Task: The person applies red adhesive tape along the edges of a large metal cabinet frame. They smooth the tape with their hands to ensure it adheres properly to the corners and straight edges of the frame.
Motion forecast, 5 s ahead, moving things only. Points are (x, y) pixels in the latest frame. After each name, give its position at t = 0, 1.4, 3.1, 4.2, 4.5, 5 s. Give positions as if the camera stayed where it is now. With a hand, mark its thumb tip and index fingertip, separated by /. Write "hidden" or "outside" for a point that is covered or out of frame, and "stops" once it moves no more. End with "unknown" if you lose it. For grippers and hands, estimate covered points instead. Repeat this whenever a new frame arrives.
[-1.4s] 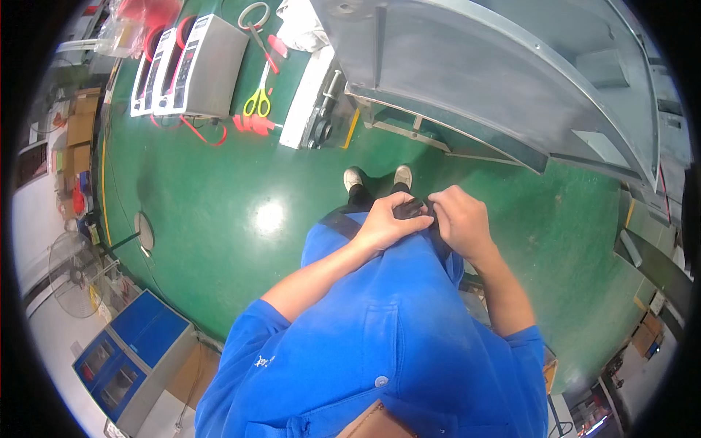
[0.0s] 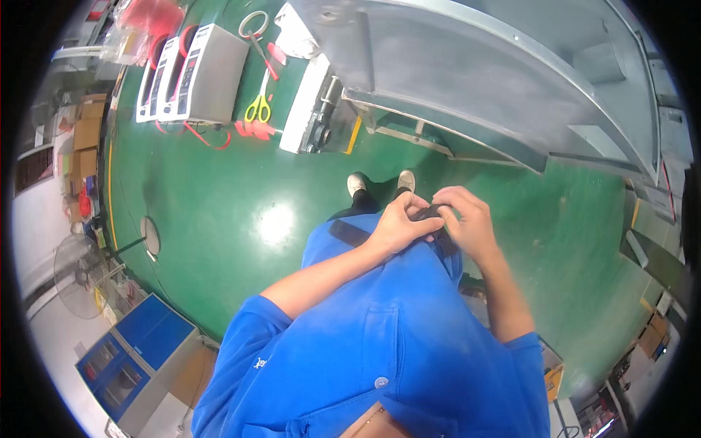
left hand: (440, 223)/(428, 207) (439, 228)/(432, 213) (443, 253)/(441, 243) (447, 250)/(444, 247) (447, 253)/(445, 248) (442, 270)/(440, 254)
right hand: (443, 209)/(439, 201) (443, 217)/(434, 207) (447, 241)/(439, 228) (451, 261)/(455, 232) (442, 277)/(445, 264) (444, 272)/(448, 262)

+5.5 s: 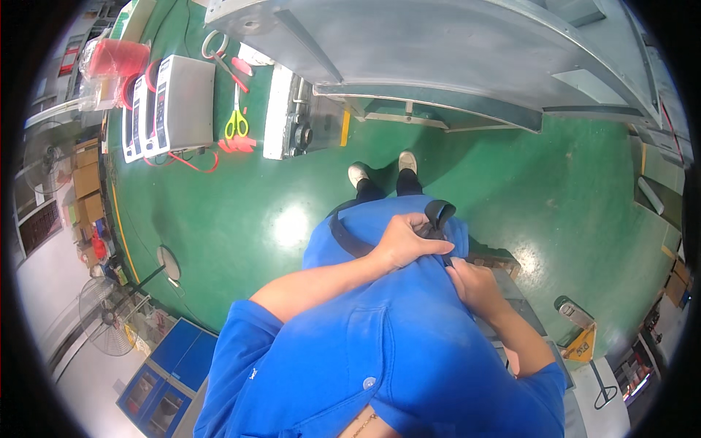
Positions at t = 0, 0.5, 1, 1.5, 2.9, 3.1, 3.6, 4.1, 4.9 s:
left hand: (448, 245)/(441, 236) (450, 255)/(447, 233) (454, 248)/(446, 232) (450, 245)/(443, 230) (315, 174)/(317, 162) (394, 223)/(391, 174) (393, 195)/(394, 177) (397, 195)/(396, 169) (403, 193)/(394, 156)
right hand: (447, 272)/(451, 265) (460, 257)/(455, 255) (456, 265)/(456, 261) (472, 294)/(472, 290) (528, 181)/(505, 174) (394, 153)/(379, 165) (413, 146)/(403, 151) (406, 227)/(407, 187) (402, 235)/(396, 212)

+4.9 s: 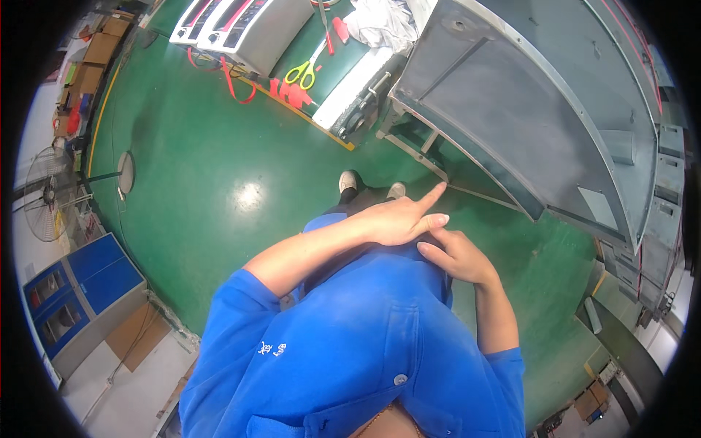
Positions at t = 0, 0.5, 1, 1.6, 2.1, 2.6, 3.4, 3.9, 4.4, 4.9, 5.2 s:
left hand: (443, 217)/(438, 184) (439, 206)/(430, 193) (372, 248)/(381, 220) (356, 220)/(360, 214) (354, 187)/(363, 174) (333, 227)/(342, 217) (287, 302)/(292, 292) (278, 238)/(282, 231) (311, 195)/(311, 194) (337, 190)/(336, 188) (347, 145)/(346, 140)
right hand: (422, 251)/(417, 230) (408, 239)/(402, 227) (414, 245)/(412, 224) (396, 262)/(393, 234) (353, 247)/(364, 230) (368, 264)/(374, 237) (410, 303)/(403, 304) (404, 290)/(394, 287) (442, 260)/(441, 265) (462, 249)/(460, 251) (492, 211)/(491, 208)

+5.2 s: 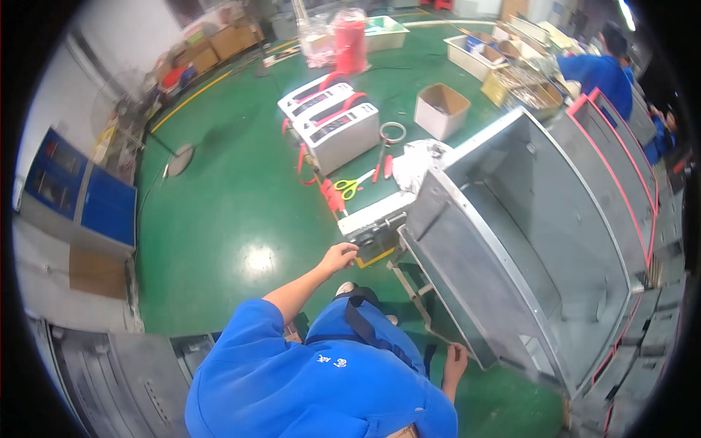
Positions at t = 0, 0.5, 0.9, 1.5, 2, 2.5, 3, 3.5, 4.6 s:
long red adhesive tape strip: (286, 128) (286, 128) (286, 128) (284, 134) (279, 182) (342, 234) (506, 341) (552, 298) (545, 322)
left hand: (355, 253)/(357, 249) (328, 204)/(331, 200) (291, 162)/(289, 159) (284, 133)/(286, 134) (258, 178)/(258, 182) (337, 241)/(347, 235) (405, 261)/(410, 253) (421, 161)/(420, 160) (423, 141)/(413, 140)
right hand: (448, 350)/(448, 348) (441, 352)/(442, 351) (415, 288)/(416, 285) (353, 252)/(357, 249) (337, 237)/(341, 233) (348, 244)/(353, 240) (563, 398)/(561, 401) (597, 390)/(599, 387) (577, 394)/(575, 395)

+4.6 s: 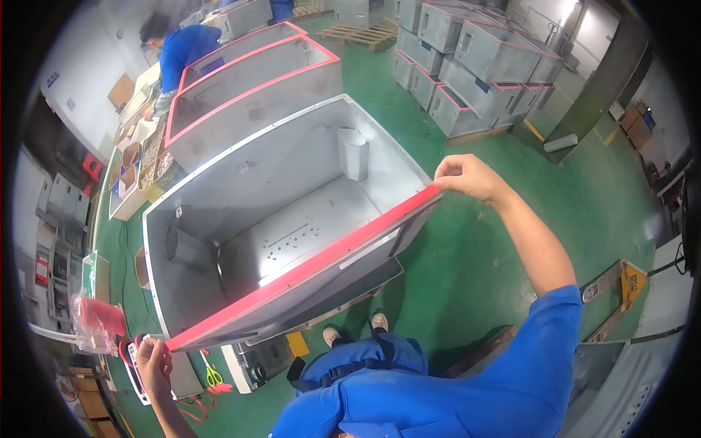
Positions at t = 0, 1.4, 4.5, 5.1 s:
long red adhesive tape strip: (310, 266) (318, 263) (274, 290) (252, 301)
left hand: (157, 340)/(157, 348) (156, 339)/(156, 343) (170, 343)/(168, 347) (172, 339)/(171, 343)
right hand: (437, 183)/(440, 183) (435, 190)/(437, 188) (373, 254)/(365, 225) (367, 262)/(352, 234)

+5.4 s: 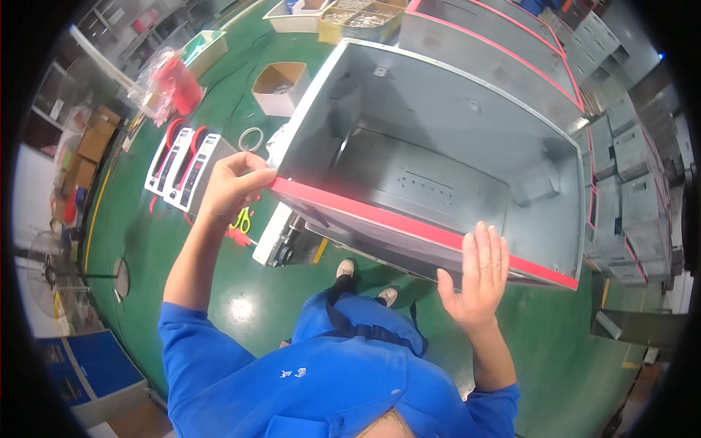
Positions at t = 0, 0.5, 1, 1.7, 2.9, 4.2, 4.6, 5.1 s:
large gray metal cabinet frame: (427, 170) (427, 170) (427, 170) (427, 170) (427, 170) (435, 186) (443, 201) (457, 205)
long red adhesive tape strip: (422, 230) (407, 225) (405, 223) (392, 220) (402, 219) (451, 248) (493, 288) (500, 307)
left hand: (271, 174)/(262, 174) (281, 176)/(271, 177) (285, 173)/(272, 177) (280, 174)/(273, 176) (277, 171)/(270, 159) (283, 129)/(308, 125) (363, 256)/(379, 233) (329, 239)/(399, 220)
right hand: (447, 267)/(468, 237) (442, 259)/(452, 232) (445, 259)/(455, 233) (397, 249)/(403, 216) (398, 244)/(403, 213) (572, 288)/(571, 279) (603, 248)/(600, 245) (400, 346)/(407, 335)

